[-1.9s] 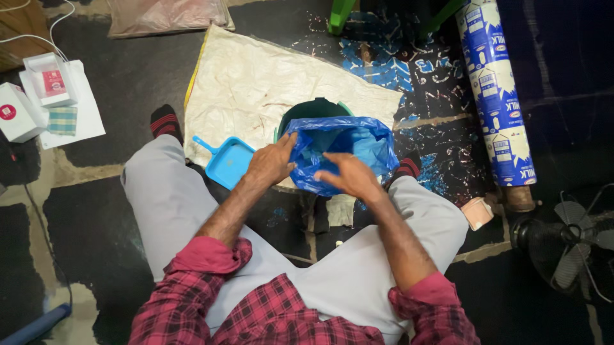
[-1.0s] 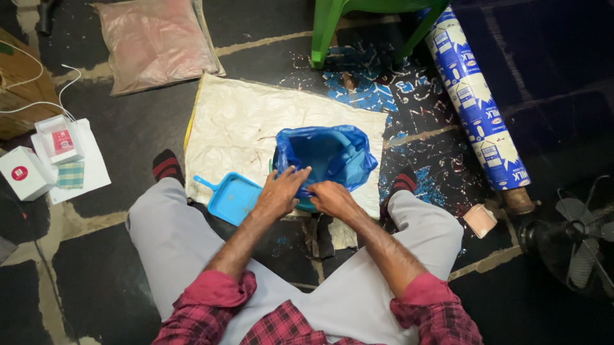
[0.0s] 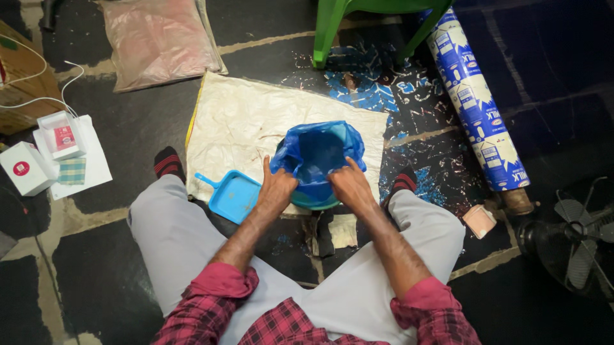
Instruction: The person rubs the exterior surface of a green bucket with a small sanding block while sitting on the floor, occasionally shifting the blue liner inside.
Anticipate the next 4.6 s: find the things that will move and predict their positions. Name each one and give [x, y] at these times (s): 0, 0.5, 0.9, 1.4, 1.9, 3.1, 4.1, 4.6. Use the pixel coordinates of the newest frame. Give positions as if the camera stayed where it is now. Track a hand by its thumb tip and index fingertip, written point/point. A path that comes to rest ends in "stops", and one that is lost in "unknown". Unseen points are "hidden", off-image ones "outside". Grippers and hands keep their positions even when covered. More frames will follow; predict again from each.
blue plastic liner bag: [319, 155] [321, 159] [315, 159] [316, 160] [319, 167] [310, 164] [299, 171] [299, 173]
left hand: [287, 187]/[292, 187] [301, 204]/[311, 178] [288, 185]/[291, 185] [304, 200]/[304, 197] [312, 212]/[314, 214] [287, 193]/[271, 178] [275, 183]/[273, 172] [272, 185]/[268, 167]
right hand: [335, 181]/[330, 182] [328, 192]/[328, 191] [335, 189]/[331, 186] [327, 199]/[326, 187] [341, 168]/[347, 153] [350, 169]/[352, 153] [328, 195]/[340, 198] [326, 197]/[345, 204]

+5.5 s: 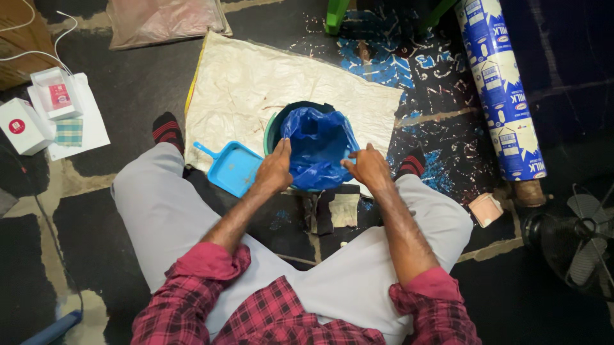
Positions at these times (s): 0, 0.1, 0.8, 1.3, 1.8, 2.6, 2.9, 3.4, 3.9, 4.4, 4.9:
blue plastic liner bag: [318, 148] [318, 149] [316, 154] [317, 161] [314, 161] [311, 156] stops
left hand: [286, 173]/[285, 138] [286, 175]/[287, 137] [283, 155]/[283, 151] [278, 174]/[290, 140] [279, 152]/[286, 144] [282, 128]/[281, 135] [298, 142]/[290, 142] [287, 147]/[279, 131] [288, 151]/[280, 128] [285, 147]/[277, 128] [285, 148]/[289, 138]
right hand: [341, 163]/[349, 156] [339, 157]/[346, 147] [347, 149]/[348, 139] [351, 147]/[348, 123] [351, 150]/[353, 114] [352, 145]/[346, 122] [347, 142]/[338, 133] [336, 150]/[349, 125] [330, 161]/[338, 139] [322, 200]/[316, 177] [329, 193]/[325, 189]

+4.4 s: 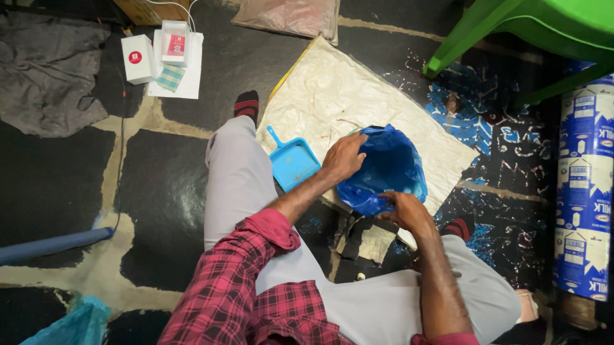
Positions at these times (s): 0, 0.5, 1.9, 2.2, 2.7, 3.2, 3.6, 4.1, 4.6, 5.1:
left hand: [363, 155]/[364, 135] [363, 157]/[371, 149] [346, 170]/[355, 147] [346, 178]/[355, 149] [344, 176]/[352, 150] [375, 200]/[369, 175] [358, 197]/[363, 196] [355, 195]/[360, 196] [346, 194]/[350, 188] [346, 197]/[348, 194]
right hand: [379, 218]/[380, 195] [386, 215]/[382, 209] [403, 184]/[412, 173] [402, 187]/[409, 179] [407, 202]/[403, 185] [394, 197]/[410, 180] [387, 197]/[402, 176] [387, 212]/[378, 199] [387, 191]/[387, 182] [350, 231]/[359, 219]

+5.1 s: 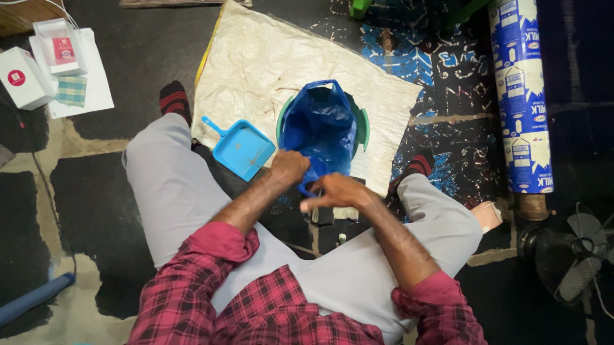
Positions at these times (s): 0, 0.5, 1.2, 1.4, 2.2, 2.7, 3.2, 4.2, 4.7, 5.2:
blue plastic liner bag: [319, 132] [320, 138] [324, 132] [327, 129] [333, 133] [329, 131] [326, 127] [323, 137] [321, 136] [321, 141]
left hand: [298, 173]/[300, 170] [297, 162]/[299, 160] [292, 146]/[289, 139] [293, 142]/[286, 120] [299, 147]/[300, 111] [301, 148]/[296, 114] [332, 189]/[327, 156] [313, 212]/[315, 195] [308, 214]/[329, 184] [308, 214]/[327, 181]
right hand: [306, 209]/[314, 193] [335, 179]/[341, 165] [347, 152]/[354, 138] [352, 155]/[361, 147] [341, 170]/[352, 167] [333, 171]/[345, 164] [335, 172]/[344, 167] [349, 149]/[364, 132] [336, 168]/[334, 148] [352, 175]/[351, 175]

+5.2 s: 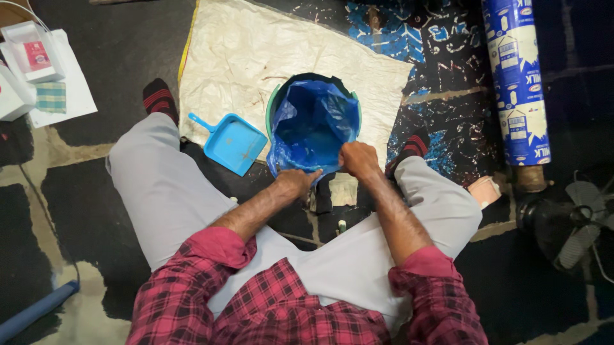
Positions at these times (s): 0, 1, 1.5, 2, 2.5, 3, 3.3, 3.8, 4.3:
blue plastic liner bag: [312, 129] [308, 131] [308, 132] [320, 150] [317, 166] [321, 167] [325, 170] [327, 165] [323, 169]
green bucket: [314, 122] [314, 122] [323, 118] [335, 132] [333, 145] [325, 144] [327, 145] [332, 150] [332, 154]
left hand: [304, 204]/[320, 170] [282, 144]/[270, 125] [282, 141]/[266, 113] [300, 157]/[286, 123] [292, 154]/[296, 126] [293, 159]/[300, 132] [290, 160]/[300, 133] [291, 160]/[304, 137] [288, 163]/[297, 136]
right hand: [345, 162]/[344, 162] [314, 178]/[311, 161] [312, 180]/[303, 158] [311, 158]/[314, 137] [326, 146]/[334, 136] [349, 134]/[350, 121] [353, 133]/[355, 129] [359, 122]/[363, 120] [362, 138]/[370, 134]

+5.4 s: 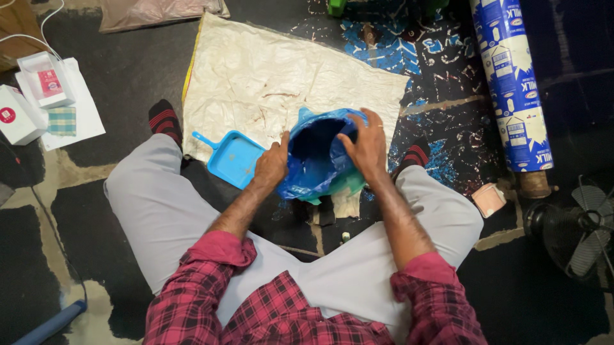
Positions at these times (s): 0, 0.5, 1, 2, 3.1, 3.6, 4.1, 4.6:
blue plastic liner bag: [319, 155] [321, 152] [325, 149] [329, 148] [331, 146] [328, 144] [328, 135] [330, 132]
green bucket: [325, 158] [324, 156] [327, 157] [329, 154] [331, 153] [328, 151] [328, 142] [329, 141]
right hand: [340, 137]/[350, 116] [335, 161]/[354, 145] [356, 139]/[375, 134] [373, 127]/[378, 132] [381, 135]/[387, 136] [377, 122]/[378, 120] [369, 132]/[379, 136] [379, 128]/[389, 119]

